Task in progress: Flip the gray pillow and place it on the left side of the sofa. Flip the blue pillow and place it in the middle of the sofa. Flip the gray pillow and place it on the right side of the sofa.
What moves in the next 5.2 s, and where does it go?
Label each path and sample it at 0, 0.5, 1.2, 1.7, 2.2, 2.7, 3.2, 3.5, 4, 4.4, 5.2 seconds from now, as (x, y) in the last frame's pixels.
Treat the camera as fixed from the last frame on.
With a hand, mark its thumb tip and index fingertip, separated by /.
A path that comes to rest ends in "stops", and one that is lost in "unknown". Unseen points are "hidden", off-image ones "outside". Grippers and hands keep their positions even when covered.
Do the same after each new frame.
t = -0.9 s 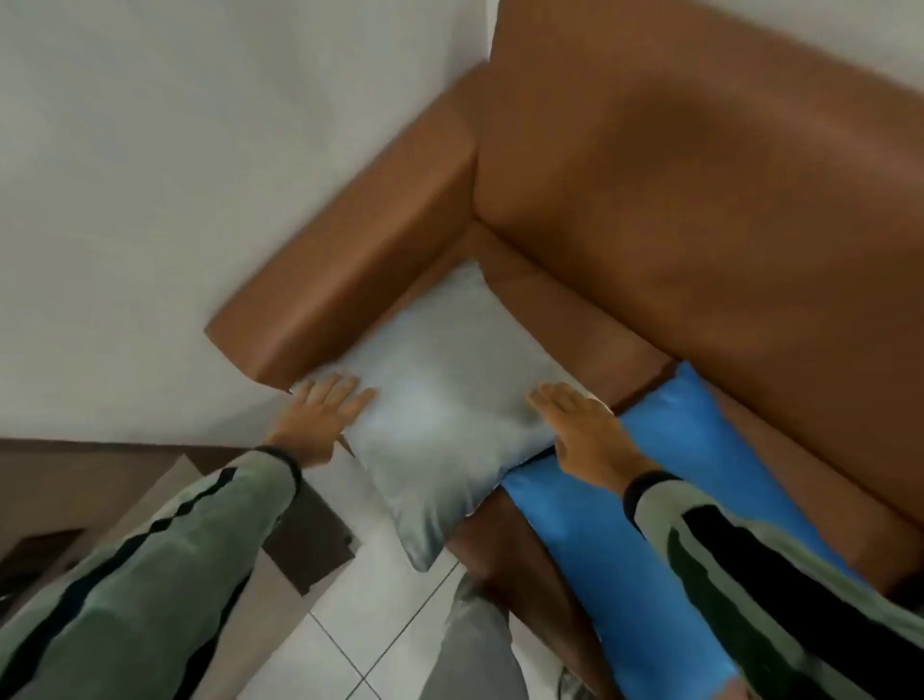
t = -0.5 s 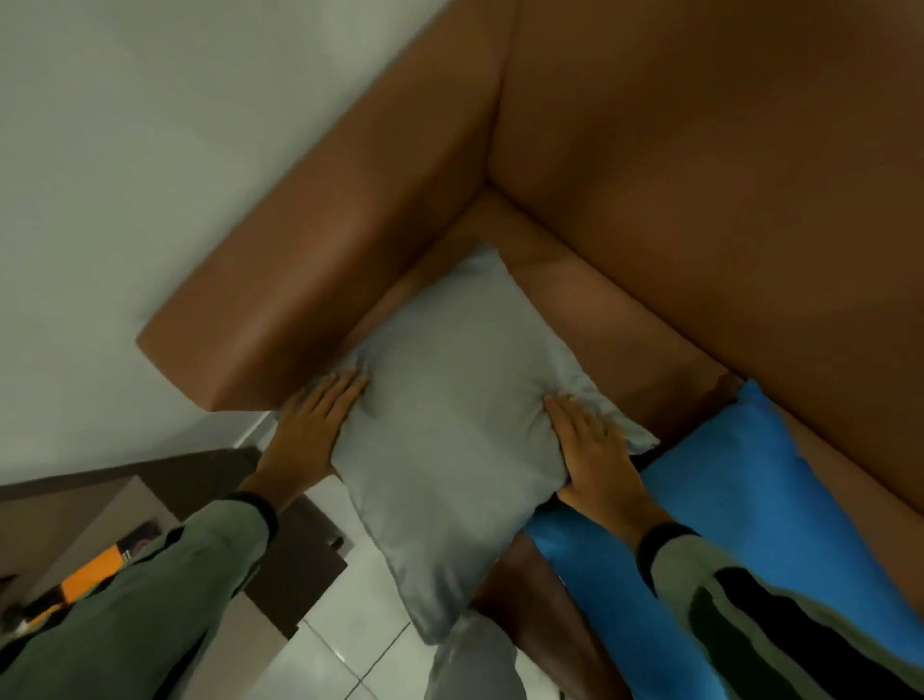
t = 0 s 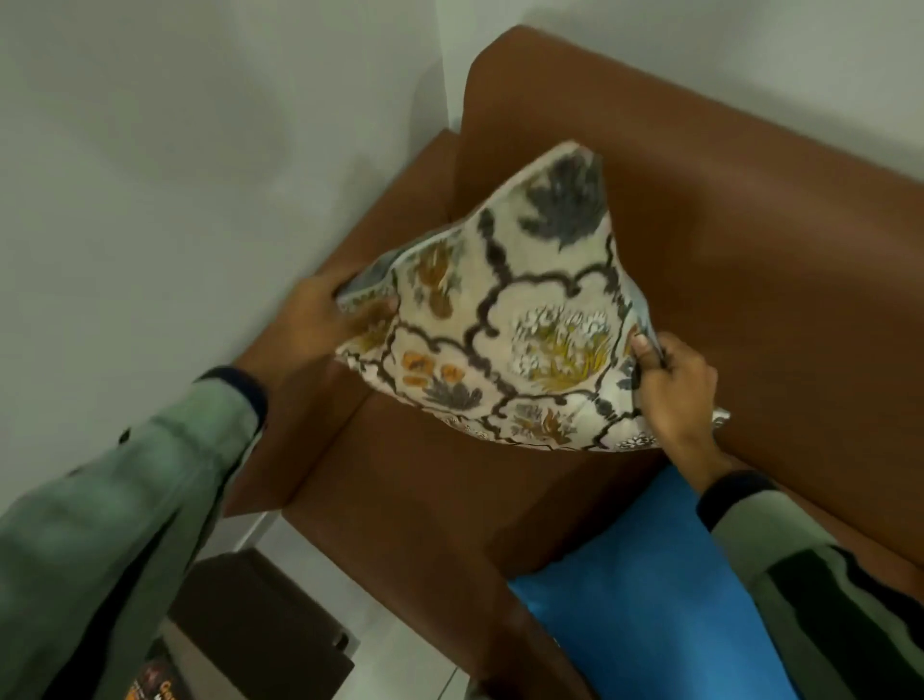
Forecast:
gray pillow with cream floral side: (513, 318) (547, 324) (554, 316) (544, 321) stops
blue pillow with fan-patterned side: (664, 613) (664, 613) (664, 613) (664, 613) (683, 624) outside (879, 506) (891, 506) (885, 498) stops
left hand: (384, 295)/(381, 270) (477, 346)/(461, 258) (484, 320)/(468, 239) (538, 559)/(579, 492) (555, 659)/(564, 571) (816, 645)/(780, 520) (750, 505)/(715, 413) (742, 488)/(724, 404) outside outside outside
right hand: (640, 336)/(641, 370) (587, 398)/(646, 339) (622, 365)/(679, 316) (863, 652)/(828, 545) outside/(824, 619) outside outside outside outside outside unknown

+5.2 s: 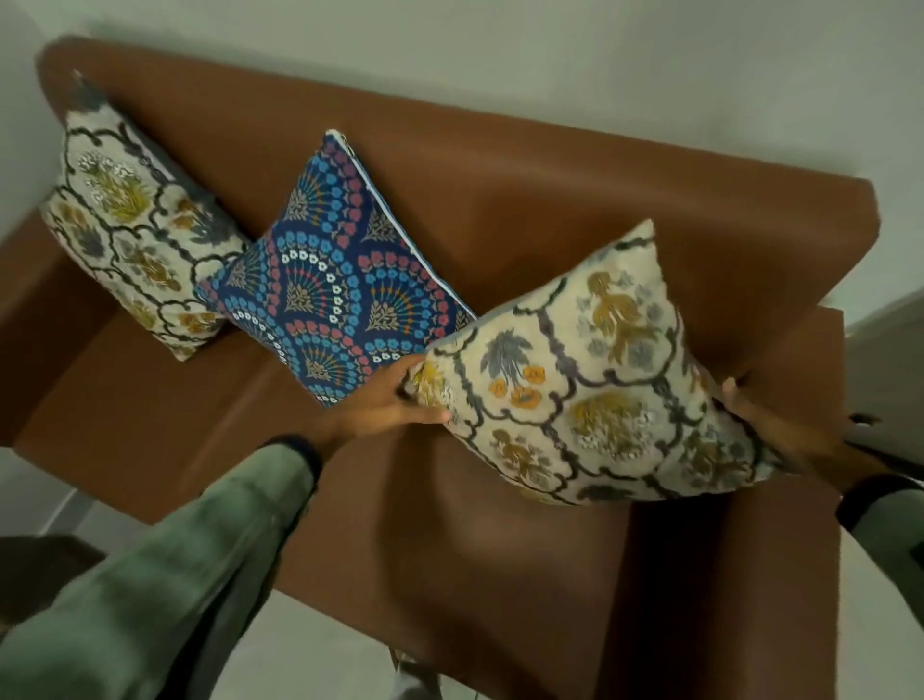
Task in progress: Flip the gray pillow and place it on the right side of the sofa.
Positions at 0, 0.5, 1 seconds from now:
gray pillow with cream floral side: (592, 390) (619, 350) (634, 358)
left hand: (451, 413)/(444, 361) (488, 381)/(455, 334) (439, 362)/(476, 284)

